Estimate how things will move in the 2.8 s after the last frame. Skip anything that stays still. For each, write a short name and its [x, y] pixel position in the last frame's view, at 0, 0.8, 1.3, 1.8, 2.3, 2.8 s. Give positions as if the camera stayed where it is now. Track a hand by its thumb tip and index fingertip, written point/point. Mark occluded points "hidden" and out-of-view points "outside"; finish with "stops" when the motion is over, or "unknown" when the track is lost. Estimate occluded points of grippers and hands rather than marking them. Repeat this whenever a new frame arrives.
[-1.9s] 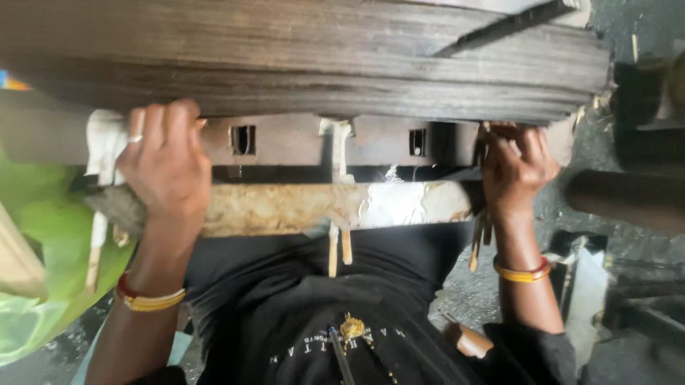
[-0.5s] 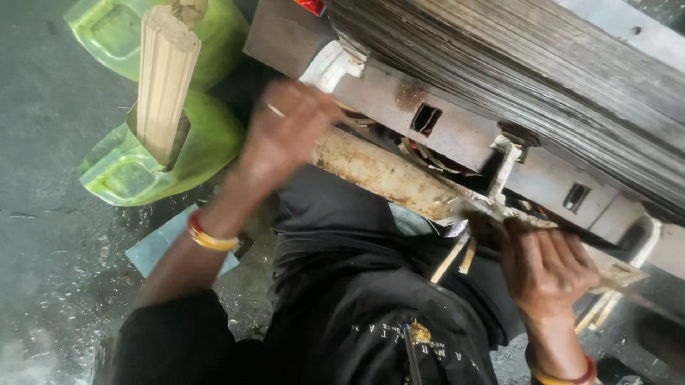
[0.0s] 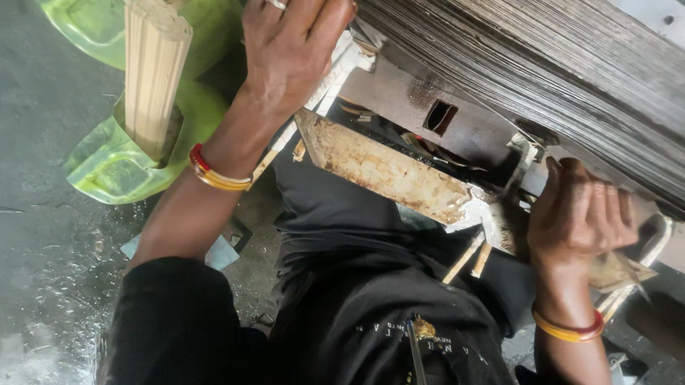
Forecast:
long thin metal strip with pointed ends: [503, 126] [529, 140] [543, 130] [546, 138] [543, 135] [534, 135]
right hand: [561, 169]/[574, 164] [574, 180]/[587, 175] [573, 168]/[582, 171] [566, 176]/[577, 168] [559, 162]/[565, 164] [554, 166]/[560, 168]

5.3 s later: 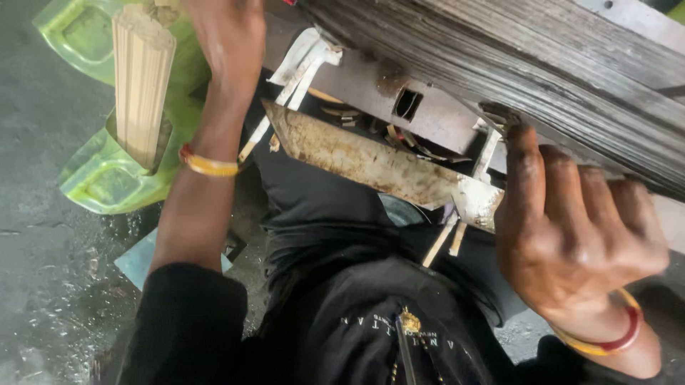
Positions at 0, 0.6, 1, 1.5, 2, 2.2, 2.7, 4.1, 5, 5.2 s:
long thin metal strip with pointed ends: [476, 110] [486, 101] [455, 138] [487, 105] [482, 101] [477, 103] [475, 163] [542, 215] [505, 162] [498, 155]
right hand: [538, 149]/[543, 141] [534, 119]/[537, 127] [494, 156]/[487, 141] [514, 125]/[516, 111] [546, 122]/[560, 126] [548, 132]/[562, 145] [522, 183]/[526, 194] [581, 266]/[590, 271] [556, 202]/[553, 202] [554, 203]/[554, 206]

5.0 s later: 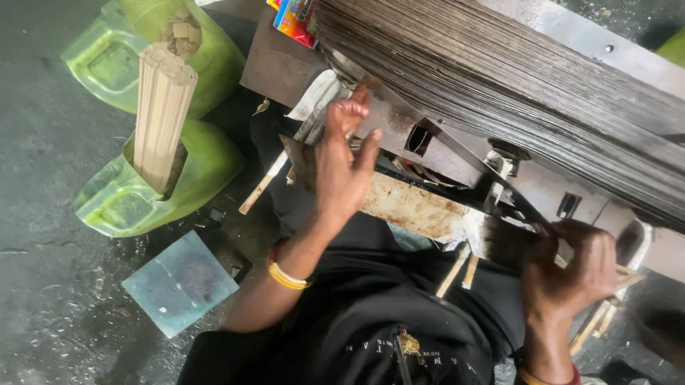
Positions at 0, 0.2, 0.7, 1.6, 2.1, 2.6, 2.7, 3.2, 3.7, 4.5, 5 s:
long thin metal strip with pointed ends: [514, 195] [507, 189] [482, 201] [473, 151] [475, 158] [473, 160] [472, 160] [468, 163] [460, 142] [470, 132] [482, 148]
left hand: [385, 130]/[365, 98] [414, 132]/[364, 78] [405, 128]/[359, 71] [325, 74]/[320, 48] [322, 76]/[319, 49] [318, 70]/[318, 55] [317, 68]/[315, 56] [314, 68]/[313, 55] [319, 64]/[313, 62] [349, 78]/[338, 61] [304, 61]/[303, 68]
right hand: [564, 231]/[561, 231] [562, 233]/[563, 236] [543, 236]/[544, 242] [475, 154]/[489, 161] [478, 163]/[488, 168] [474, 165]/[487, 162] [473, 167]/[486, 162] [470, 165]/[482, 163] [457, 143]/[468, 139] [469, 139]/[475, 123] [553, 179]/[551, 179]

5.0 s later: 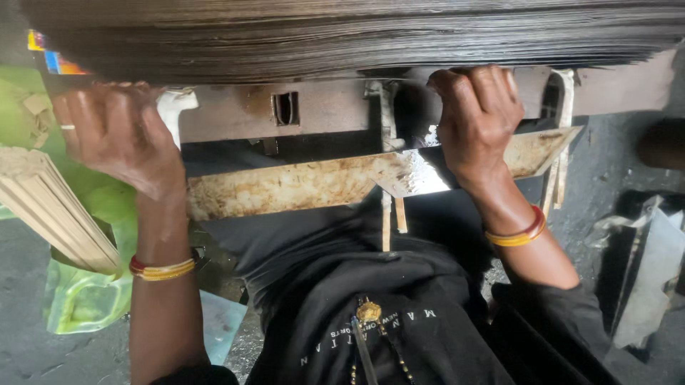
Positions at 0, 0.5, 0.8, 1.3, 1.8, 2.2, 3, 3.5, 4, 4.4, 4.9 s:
knife with a dark handle: outside outside outside outside outside outside [478, 130] [488, 132] [487, 130] [441, 154] [546, 154]
left hand: [133, 86]/[132, 95] [160, 97]/[156, 111] [166, 93]/[160, 103] [169, 97]/[163, 111] [162, 97]/[162, 113] [256, 100]/[246, 99] [370, 68]/[364, 76] [370, 69]/[362, 74] [371, 67]/[362, 77] stops
right hand: [443, 76]/[440, 79] [462, 76]/[466, 75] [454, 67]/[467, 68] [463, 77]/[465, 81] [465, 81]/[466, 86] outside [487, 136]/[478, 126] [505, 137]/[498, 129] [498, 127]/[501, 110] [447, 155]/[453, 159] [563, 158]/[565, 146]

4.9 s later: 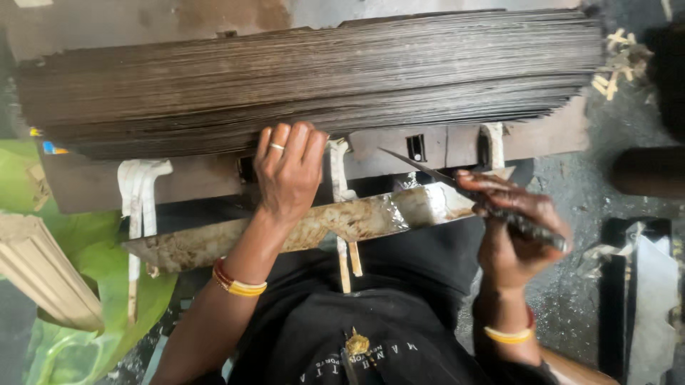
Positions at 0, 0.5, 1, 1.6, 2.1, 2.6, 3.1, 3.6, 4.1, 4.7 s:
long thin metal strip with pointed ends: [332, 220] [332, 220] [332, 220] [332, 220] [332, 220] [332, 220] [324, 216] [331, 212] [253, 183] [276, 191]
knife with a dark handle: [476, 198] [469, 32] [433, 35] stops
left hand: [320, 130]/[316, 142] [230, 163]/[230, 140] [229, 172]/[228, 150] [216, 153]/[215, 167] [228, 153]/[227, 169] [326, 242]/[298, 189] [327, 239]/[301, 194] [292, 219]/[291, 213] [224, 211]/[208, 206] [237, 215]/[233, 210]
right hand: [484, 202]/[483, 192] [529, 14]/outside [461, 128]/[462, 119] [474, 131]/[464, 131] [474, 127]/[469, 132] [349, 236]/[364, 187] [337, 231]/[357, 185] [364, 225]/[357, 203] [464, 156]/[520, 127] [456, 153]/[481, 129]

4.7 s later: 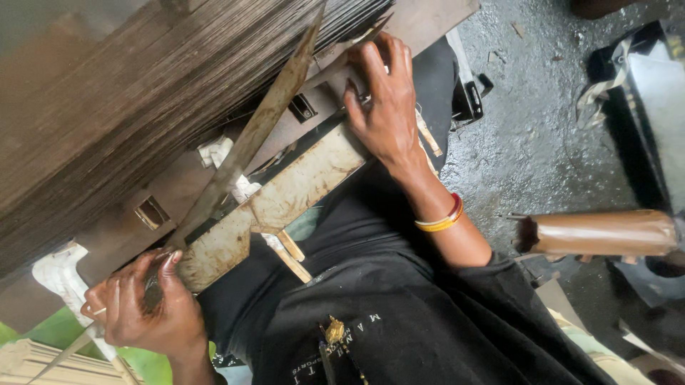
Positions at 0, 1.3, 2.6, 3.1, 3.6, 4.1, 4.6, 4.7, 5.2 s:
long thin metal strip with pointed ends: [193, 219] [230, 128] [207, 138] [209, 141] [205, 140] [197, 145] [203, 148] [199, 145] hidden
left hand: [171, 259]/[162, 257] [200, 163]/[199, 165] [185, 147]/[179, 161] [184, 154]/[189, 171] [188, 155]/[185, 162] [126, 211]/[129, 229] [121, 225]/[124, 237] [118, 220]/[120, 230] [274, 238]/[226, 201]

